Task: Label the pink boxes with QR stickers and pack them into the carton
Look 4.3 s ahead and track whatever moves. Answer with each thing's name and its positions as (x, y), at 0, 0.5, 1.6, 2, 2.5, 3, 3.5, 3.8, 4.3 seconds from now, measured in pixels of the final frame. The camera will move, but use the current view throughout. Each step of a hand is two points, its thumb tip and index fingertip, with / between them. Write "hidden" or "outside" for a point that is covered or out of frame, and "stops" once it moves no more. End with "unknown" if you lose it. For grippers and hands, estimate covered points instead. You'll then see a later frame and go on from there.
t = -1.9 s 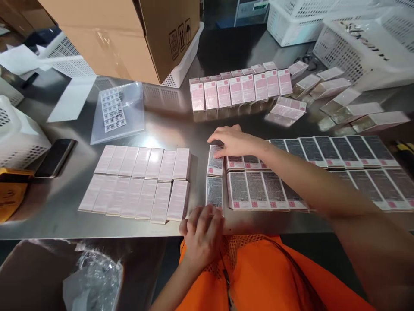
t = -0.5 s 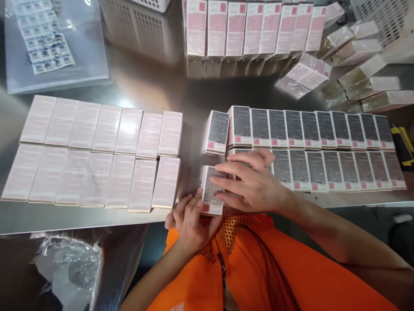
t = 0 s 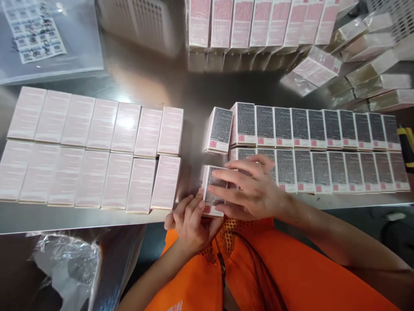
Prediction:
pink box with dark back panel: (219, 130) (219, 130) (219, 130) (219, 130) (195, 133) stops
pink box with dark back panel: (214, 190) (215, 190) (217, 189) (190, 187) (188, 182) stops
left hand: (216, 206)/(204, 199) (217, 207)/(204, 198) (214, 207)/(206, 198) (198, 205)/(190, 206) (196, 200)/(185, 200) (207, 208)/(183, 185) (200, 201)/(181, 179) (200, 200)/(181, 176) (200, 201)/(176, 174)
right hand: (217, 203)/(212, 187) (218, 207)/(214, 186) (225, 195)/(225, 154) (219, 145)/(219, 114) (191, 149)/(191, 122) (198, 164)/(189, 139) (238, 181)/(231, 162) (226, 186)/(217, 167) (245, 178)/(236, 158)

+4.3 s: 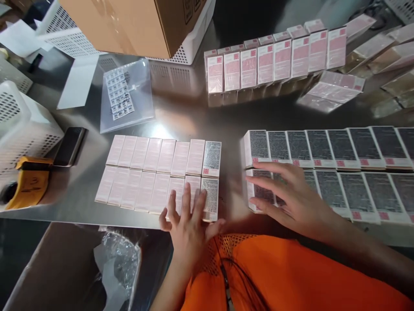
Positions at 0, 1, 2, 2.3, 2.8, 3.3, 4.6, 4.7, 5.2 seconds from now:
pink box with dark back panel: (210, 198) (210, 198) (210, 198) (210, 198) (210, 198) (210, 198) (210, 204) (211, 205) (207, 211)
pink box with dark back panel: (259, 148) (248, 155) (231, 161) stops
pink box with dark back panel: (261, 190) (249, 195) (231, 203) stops
pink box with dark back panel: (279, 148) (279, 148) (279, 151) (268, 153) (249, 161) stops
pink box with dark back panel: (286, 198) (286, 198) (284, 190) (269, 195) (248, 202) (251, 206) stops
pink box with dark back panel: (299, 149) (299, 149) (299, 149) (299, 149) (299, 149) (292, 153) (268, 162) stops
pink box with dark back panel: (309, 197) (309, 197) (309, 197) (309, 197) (309, 197) (299, 191) (271, 207) stops
left hand: (220, 216)/(200, 191) (249, 221)/(250, 209) (296, 229)/(300, 213) (264, 228)/(268, 210) (247, 235)/(252, 224) (314, 223)/(327, 209) (206, 219)/(207, 211) (210, 220)/(205, 213) (201, 218)/(199, 216)
right hand: (256, 197)/(246, 180) (245, 147)/(250, 141) (285, 147)/(270, 132) (264, 151)/(253, 137) (262, 151)/(250, 133) (297, 148)/(291, 139) (207, 146)/(212, 147) (203, 145)/(216, 147) (216, 163)/(210, 151)

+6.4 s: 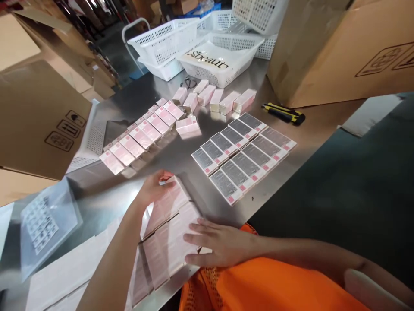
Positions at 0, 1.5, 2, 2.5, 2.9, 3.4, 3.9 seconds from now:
pink box with dark back panel: (214, 152) (202, 163) (207, 169) (211, 171) (211, 171) hidden hidden
pink box with dark back panel: (237, 175) (218, 187) (218, 196) (228, 198) (228, 198) hidden hidden
pink box with dark back panel: (223, 143) (223, 143) (223, 143) (223, 143) (217, 152) (210, 165) hidden
pink box with dark back panel: (248, 166) (248, 166) (248, 166) (248, 166) (236, 175) (229, 190) hidden
pink box with dark back panel: (233, 136) (233, 136) (233, 136) (233, 136) (233, 136) (233, 136) (214, 157)
pink box with dark back panel: (258, 156) (258, 156) (258, 156) (258, 156) (258, 156) (258, 156) (240, 174)
left hand: (178, 180)/(173, 176) (197, 142)/(194, 152) (203, 157)/(198, 152) (195, 146)/(190, 146) (216, 131)/(212, 140) (214, 126)/(211, 128) (209, 135)/(207, 135)
right hand: (200, 255)/(188, 253) (228, 206)/(217, 206) (231, 220)/(216, 212) (249, 198)/(237, 191) (249, 184)/(237, 181) (261, 176)/(263, 160) (253, 191)/(237, 187)

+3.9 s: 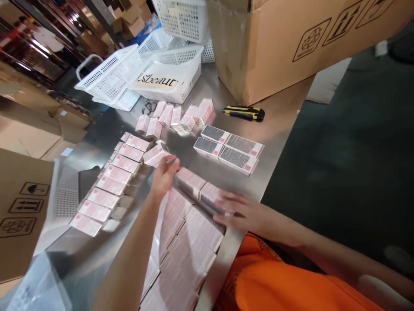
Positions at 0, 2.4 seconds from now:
left hand: (175, 162)/(175, 162) (166, 168)/(175, 166)
right hand: (233, 214)/(214, 216) (231, 201)/(222, 166)

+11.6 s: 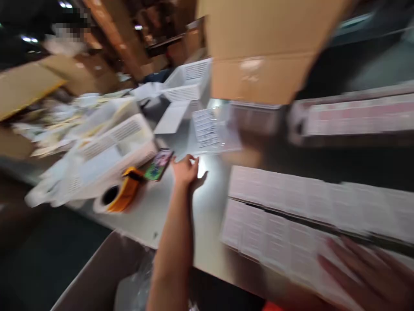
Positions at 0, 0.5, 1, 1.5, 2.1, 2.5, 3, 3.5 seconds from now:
left hand: (197, 158)/(194, 161) (340, 306)/(387, 275) outside outside outside outside unknown

